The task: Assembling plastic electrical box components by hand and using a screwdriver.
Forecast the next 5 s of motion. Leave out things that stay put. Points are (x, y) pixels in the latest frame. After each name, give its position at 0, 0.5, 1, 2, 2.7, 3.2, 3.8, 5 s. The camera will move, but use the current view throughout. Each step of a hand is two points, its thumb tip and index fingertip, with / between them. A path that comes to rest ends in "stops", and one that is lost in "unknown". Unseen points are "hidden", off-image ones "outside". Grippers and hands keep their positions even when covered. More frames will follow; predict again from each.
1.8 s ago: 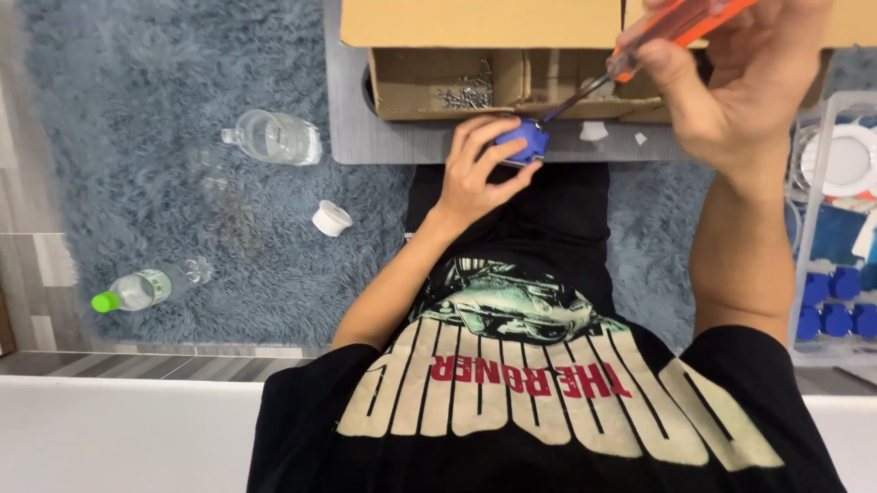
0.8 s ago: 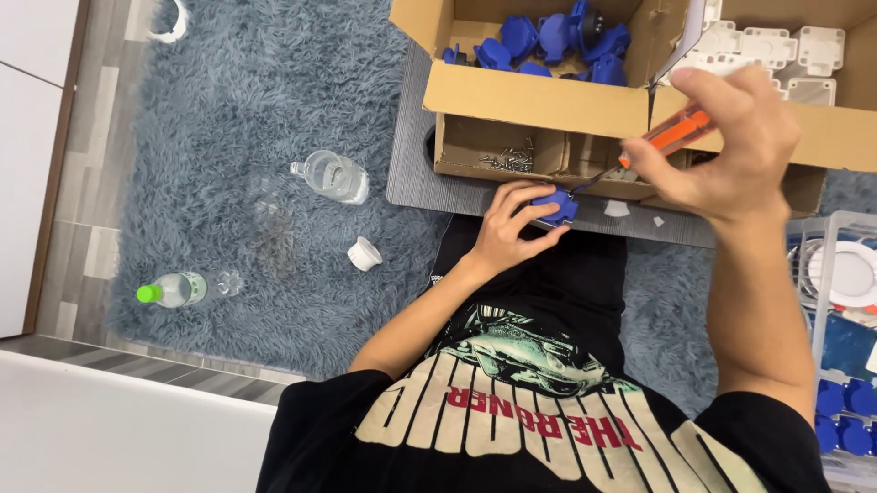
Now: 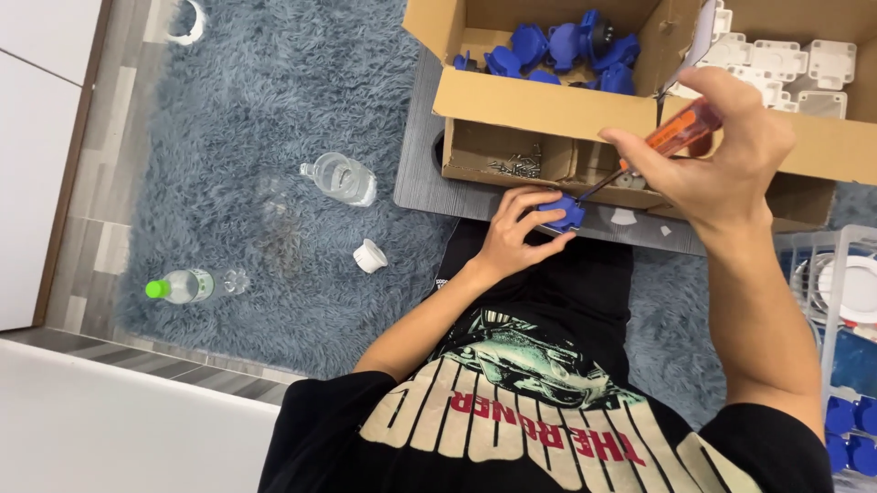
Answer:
orange-handled screwdriver: (658, 142) (650, 160) (654, 151) (643, 163) (642, 161) (640, 174) (642, 167) (629, 174)
right hand: (615, 116)/(691, 70) (655, 186)/(654, 103) (596, 145)/(668, 87) (601, 146)/(651, 93) (601, 159)/(656, 105) (657, 202)/(643, 114) (594, 153)/(655, 104) (634, 191)/(638, 139)

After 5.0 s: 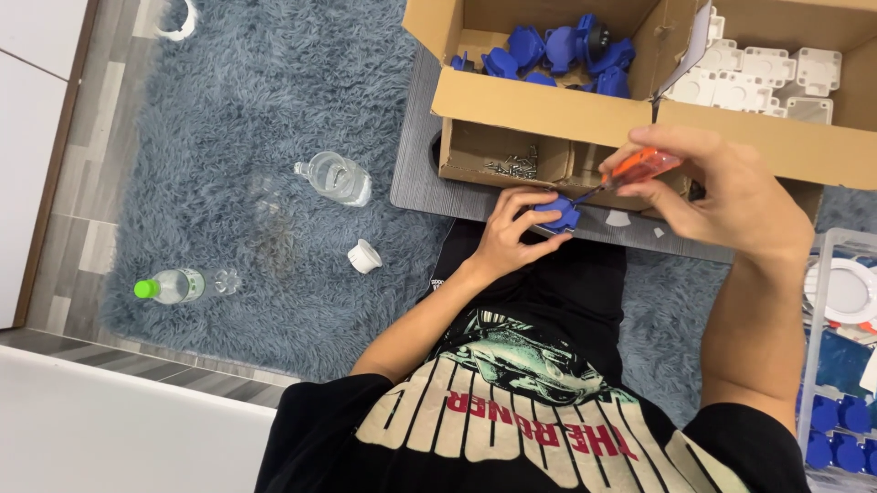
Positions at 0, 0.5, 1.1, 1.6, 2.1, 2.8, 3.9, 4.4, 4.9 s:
orange-handled screwdriver: (628, 170) (633, 174) (637, 168) (607, 172) (660, 199) (675, 248) (669, 249) (663, 251) (653, 258)
left hand: (566, 237)/(558, 216) (566, 236)/(558, 216) (569, 239)/(563, 221) (570, 239)/(564, 222) (571, 240)/(564, 216) (536, 222)/(542, 190) (513, 224)/(514, 222) stops
right hand: (632, 187)/(637, 135) (612, 184)/(679, 130) (652, 162)/(709, 153) (598, 176)/(631, 162) (674, 201)/(730, 209) (723, 255)/(777, 252) (717, 255)/(765, 248) (705, 260)/(758, 257) (681, 275)/(737, 275)

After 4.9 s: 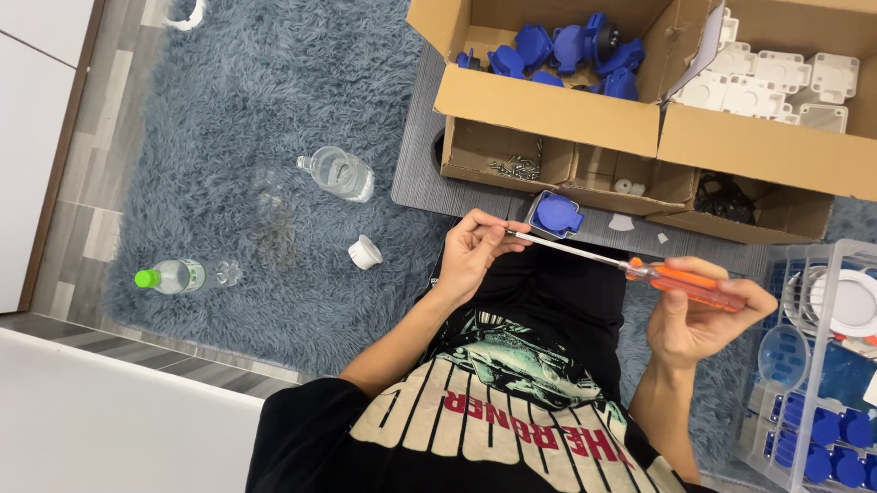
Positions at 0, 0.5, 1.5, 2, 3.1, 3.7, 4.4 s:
orange-handled screwdriver: (644, 270) (656, 270) (700, 279) (703, 253) (632, 226) stops
small metal screw: (503, 230) (509, 248) (546, 273) (567, 242) hidden hidden hidden
left hand: (499, 230)/(501, 229) (511, 255)/(509, 249) (550, 282)/(542, 273) (564, 263)/(552, 235) (563, 243)/(561, 229) stops
right hand: (671, 289)/(727, 291) (688, 285)/(760, 271) (736, 289)/(852, 281) (751, 266)/(769, 237) (603, 229)/(676, 187) (636, 244)/(647, 177) (590, 212)/(664, 180)

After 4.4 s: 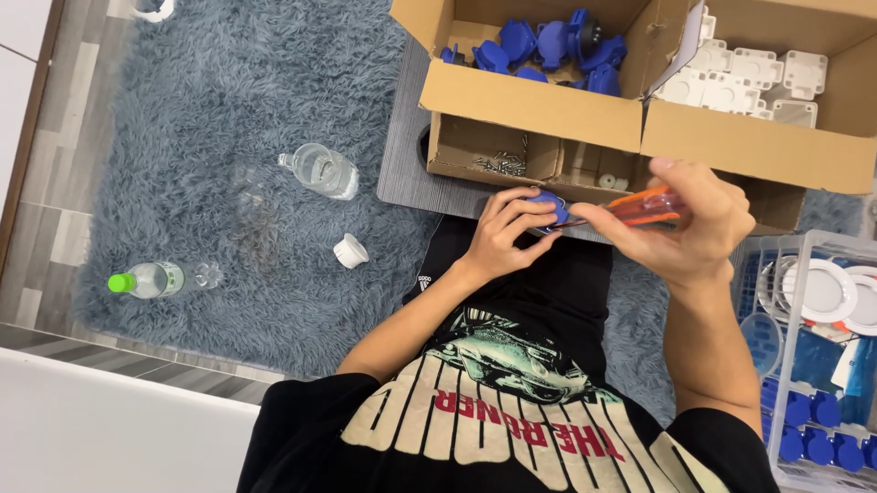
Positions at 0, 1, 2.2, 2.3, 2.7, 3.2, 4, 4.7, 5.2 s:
right hand: (585, 199)/(660, 165) (588, 214)/(643, 170) (577, 203)/(653, 161) (594, 206)/(637, 158) (628, 242)/(635, 176) (576, 213)/(652, 173) (591, 212)/(641, 173) (605, 218)/(658, 182) (636, 252)/(635, 198)

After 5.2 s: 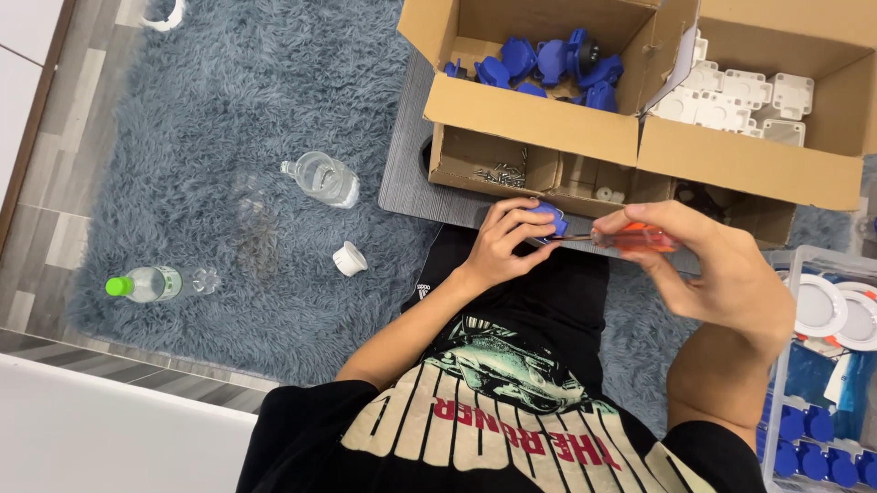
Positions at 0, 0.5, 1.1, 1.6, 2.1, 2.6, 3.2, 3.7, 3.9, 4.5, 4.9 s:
orange-handled screwdriver: (619, 237) (616, 235) (650, 218) (592, 194) (637, 214) (645, 249) (647, 253) (650, 255) (649, 256) stops
small metal screw: hidden hidden hidden hidden (517, 155) (508, 207) (519, 215) (516, 212) (516, 216) (512, 220) (513, 229)
left hand: (553, 243)/(550, 229) (553, 245)/(550, 232) (555, 246)/(551, 236) (556, 242)/(557, 234) (553, 243)/(552, 226) (518, 217)/(516, 191) (513, 221)/(519, 209) (509, 221)/(508, 214) (508, 222)/(505, 216) (505, 223)/(506, 217) (508, 234)/(506, 227)
right hand: (632, 261)/(631, 208) (606, 238)/(652, 205) (692, 222)/(759, 216) (590, 204)/(629, 197) (672, 230)/(719, 237) (693, 264)/(742, 267) (693, 268)/(744, 269) (697, 269)/(746, 271) (697, 271)/(746, 273) (679, 279)/(735, 279) (677, 274)/(734, 275)

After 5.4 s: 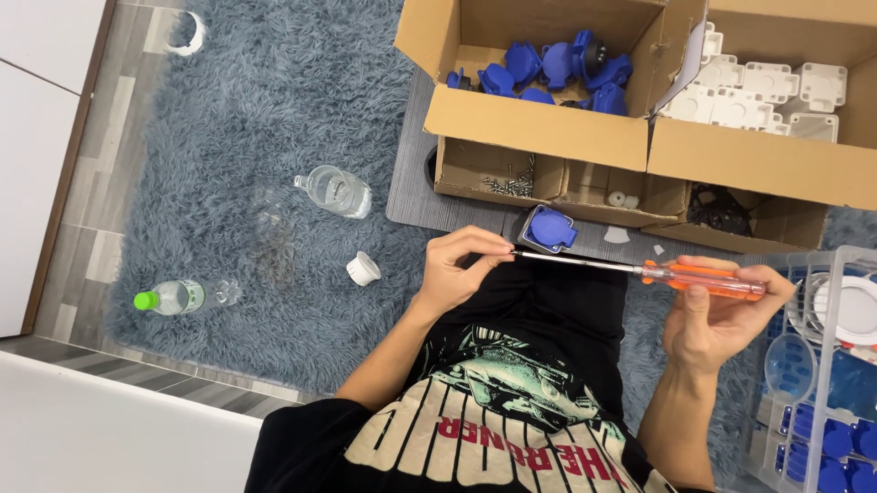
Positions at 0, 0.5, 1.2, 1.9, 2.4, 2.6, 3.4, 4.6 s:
orange-handled screwdriver: (650, 273) (613, 277) (516, 265) (484, 210) (522, 203) (546, 210) (552, 215) (568, 221)
left hand: (506, 258)/(506, 253) (523, 289)/(525, 262) (524, 281)/(521, 234) (512, 232)/(447, 185) (546, 229)/(520, 180) (563, 251)/(564, 191) (581, 228)/(591, 206) (563, 222)/(599, 200)
right hand: (692, 282)/(748, 275) (633, 287)/(685, 263) (564, 271)/(594, 237) (545, 259)/(573, 237) (546, 256)/(575, 234) (554, 257)/(575, 233) (547, 253)/(575, 229) (546, 254)/(572, 229)

